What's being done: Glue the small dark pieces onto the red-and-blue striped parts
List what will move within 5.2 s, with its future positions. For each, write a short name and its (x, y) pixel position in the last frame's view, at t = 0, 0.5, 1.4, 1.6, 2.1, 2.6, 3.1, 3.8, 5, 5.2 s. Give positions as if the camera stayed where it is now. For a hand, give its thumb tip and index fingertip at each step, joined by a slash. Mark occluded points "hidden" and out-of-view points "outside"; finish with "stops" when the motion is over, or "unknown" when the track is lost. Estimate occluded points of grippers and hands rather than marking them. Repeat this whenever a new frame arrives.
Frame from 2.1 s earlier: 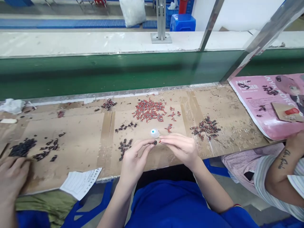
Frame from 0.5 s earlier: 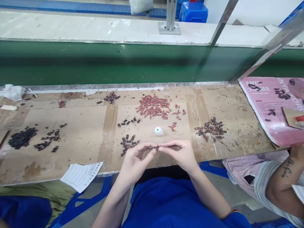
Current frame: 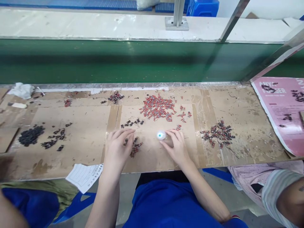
small glue bottle with blue nozzle: (161, 136) (173, 134) (182, 142) (181, 141) (180, 140) (179, 140) (174, 137) (161, 136) stops
small dark piece: hidden (148, 127) (163, 142) (163, 142) (163, 142) (162, 142) (159, 143) (155, 149) (167, 149) (167, 150)
red-and-blue striped part: hidden hidden hidden hidden hidden hidden hidden (182, 120) (169, 148) (169, 150)
left hand: (133, 134)/(136, 131) (147, 128)/(150, 129) (160, 145)/(161, 140) (159, 144)/(161, 140) (159, 144)/(161, 140) (160, 144)/(161, 141) (156, 145)/(160, 142) (152, 152)/(156, 149) (166, 153)/(168, 148) (167, 154)/(169, 150)
right hand: (161, 142)/(162, 132) (166, 140)/(170, 134) (180, 140)/(179, 140) (179, 139)/(177, 141) (178, 138)/(176, 141) (177, 139)/(176, 141) (168, 141)/(176, 134) (184, 121)/(182, 120) (169, 146)/(169, 147) (168, 147)/(169, 149)

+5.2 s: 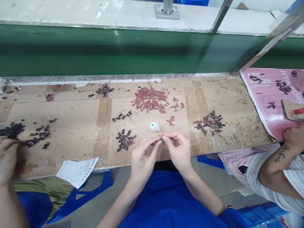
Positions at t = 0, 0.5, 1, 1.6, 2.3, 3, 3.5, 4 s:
small glue bottle with blue nozzle: (155, 126) (155, 126) (155, 126) (162, 127) (177, 129) (172, 128) stops
small dark piece: (161, 138) (161, 139) (135, 136) hidden hidden hidden hidden hidden
red-and-blue striped part: (162, 137) (162, 138) (136, 135) hidden hidden hidden hidden hidden
small dark piece: hidden hidden hidden (113, 119) (155, 131) stops
left hand: (160, 142)/(163, 138) (160, 142)/(162, 139) (135, 140)/(136, 138) (112, 120)/(115, 121) (153, 134)/(155, 128) (153, 133)/(153, 127) stops
right hand: (161, 135)/(163, 137) (161, 140)/(164, 138) (156, 140)/(160, 132) (155, 131)/(160, 125) (175, 127)/(174, 129) (169, 128)/(169, 130) (170, 128)/(170, 129) (172, 128)/(172, 130)

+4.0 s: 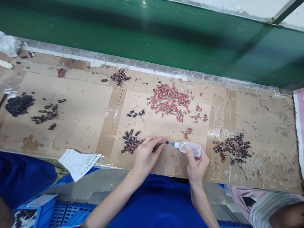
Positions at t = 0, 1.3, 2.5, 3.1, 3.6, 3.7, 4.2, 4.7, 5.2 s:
small glue bottle with blue nozzle: (189, 148) (169, 144) (169, 144) (169, 144) (169, 144) (169, 144) (168, 139) (187, 154) (190, 157)
small dark piece: (167, 142) (160, 159) (166, 163) (167, 167) (168, 176) (163, 177) hidden hidden hidden
red-and-blue striped part: hidden hidden (186, 131) (171, 171) (170, 175) (164, 179) hidden hidden hidden
small dark piece: hidden hidden hidden hidden hidden hidden hidden (129, 117) (161, 147)
left hand: (163, 143)/(167, 139) (158, 161)/(160, 160) (166, 169)/(165, 161) (167, 173)/(168, 165) (170, 182)/(169, 174) (164, 182)/(163, 172) (126, 131)/(127, 126) (129, 119)/(130, 120) (156, 146)/(159, 146)
right hand: (186, 146)/(185, 147) (193, 132)/(191, 133) (187, 134)/(184, 134) (170, 175)/(170, 168) (170, 187)/(172, 176) (163, 190)/(165, 175) (162, 143)/(168, 134) (189, 156)/(187, 145) (189, 154)/(186, 153)

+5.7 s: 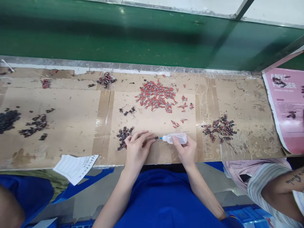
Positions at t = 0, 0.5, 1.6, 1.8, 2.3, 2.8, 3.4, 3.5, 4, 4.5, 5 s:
small glue bottle with blue nozzle: (176, 138) (175, 137) (186, 133) (160, 130) (154, 128) (154, 128) (154, 128) (154, 128) (154, 128) (154, 128) (166, 128)
small dark piece: (156, 137) (157, 138) (156, 138) (150, 141) (153, 151) (163, 143) (160, 145) (159, 145) (162, 145) (133, 137) hidden
red-and-blue striped part: hidden hidden hidden hidden (183, 122) (175, 125) (162, 143) (161, 144) (163, 145) (135, 137) hidden
left hand: (152, 137)/(154, 136) (152, 136)/(154, 137) (151, 135)/(154, 136) (146, 140)/(151, 139) (150, 151)/(154, 150) (161, 146)/(163, 143) (157, 147)/(161, 146) (156, 146)/(160, 146) (161, 148)/(162, 145) (133, 138)/(135, 135) (125, 113)/(128, 114)
right hand: (172, 137)/(172, 137) (171, 135)/(170, 136) (179, 133)/(182, 130) (154, 132)/(162, 126) (185, 121)/(180, 117) (178, 132)/(175, 129) (163, 145)/(158, 143) (162, 146)/(158, 144) (164, 147)/(162, 145) (152, 139)/(160, 121) (159, 135)/(163, 128)

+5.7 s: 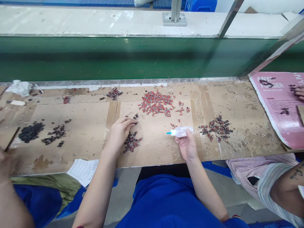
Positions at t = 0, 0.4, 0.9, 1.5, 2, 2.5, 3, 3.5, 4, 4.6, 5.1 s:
small glue bottle with blue nozzle: (182, 132) (181, 133) (176, 135) (176, 135) (175, 135) (167, 134) (162, 135) stops
small dark piece: (136, 123) (158, 136) (159, 138) (159, 138) (159, 138) (150, 138) (147, 143) (156, 148) (162, 156) (165, 158) (164, 152)
red-and-blue striped part: hidden hidden hidden hidden hidden hidden hidden (177, 126) (165, 155) (166, 157) (166, 152)
left hand: (134, 124)/(137, 125) (156, 136)/(157, 137) (156, 138)/(157, 136) (155, 137)/(157, 137) (155, 137)/(157, 137) (148, 138)/(150, 138) (145, 145)/(146, 144) (155, 149)/(157, 147) (162, 156)/(164, 156) (168, 162)/(169, 159) (166, 154)/(167, 153)
right hand: (184, 128)/(178, 129) (178, 131)/(177, 132) (171, 134)/(171, 136) (173, 134)/(172, 136) (171, 134)/(170, 137) (162, 137)/(168, 132) (176, 121)/(177, 119) (178, 126)/(175, 128) (173, 157)/(163, 158) (169, 163)/(167, 163) (167, 155)/(164, 153)

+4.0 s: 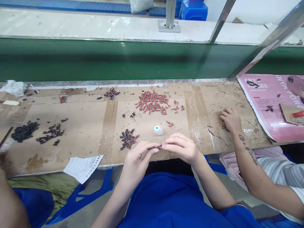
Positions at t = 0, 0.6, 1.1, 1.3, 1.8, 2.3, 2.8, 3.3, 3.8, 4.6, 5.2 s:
small glue bottle with blue nozzle: (158, 130) (158, 130) (158, 130) (158, 130) (158, 130) (161, 133) (183, 132) (176, 134) (176, 133) (178, 133) (155, 130)
small dark piece: (158, 148) (161, 150) (160, 145) (160, 145) (136, 136) hidden hidden hidden hidden hidden hidden
red-and-blue striped part: (161, 146) (163, 149) (162, 144) (161, 145) (138, 135) hidden hidden hidden hidden hidden hidden
small dark piece: (123, 115) (123, 115) (123, 115) (123, 115) (123, 115) (124, 115) (158, 134) (159, 135) (159, 136) (160, 136) (147, 141)
left hand: (158, 147)/(160, 148) (163, 152)/(164, 150) (162, 147)/(163, 146) (159, 146)/(161, 145) (134, 141)/(137, 139) (123, 115)/(122, 116) (155, 135)/(158, 135) (157, 137)/(158, 132) (157, 136)/(158, 135) (157, 136)/(158, 135) (144, 142)/(147, 142)
right hand: (168, 147)/(159, 149) (164, 153)/(163, 155) (163, 147)/(161, 145) (162, 146)/(161, 144) (163, 137)/(163, 131) (156, 138)/(159, 131) (181, 131)/(178, 131) (173, 132)/(173, 134) (172, 132)/(172, 134) (175, 132)/(175, 132) (159, 134)/(162, 125)

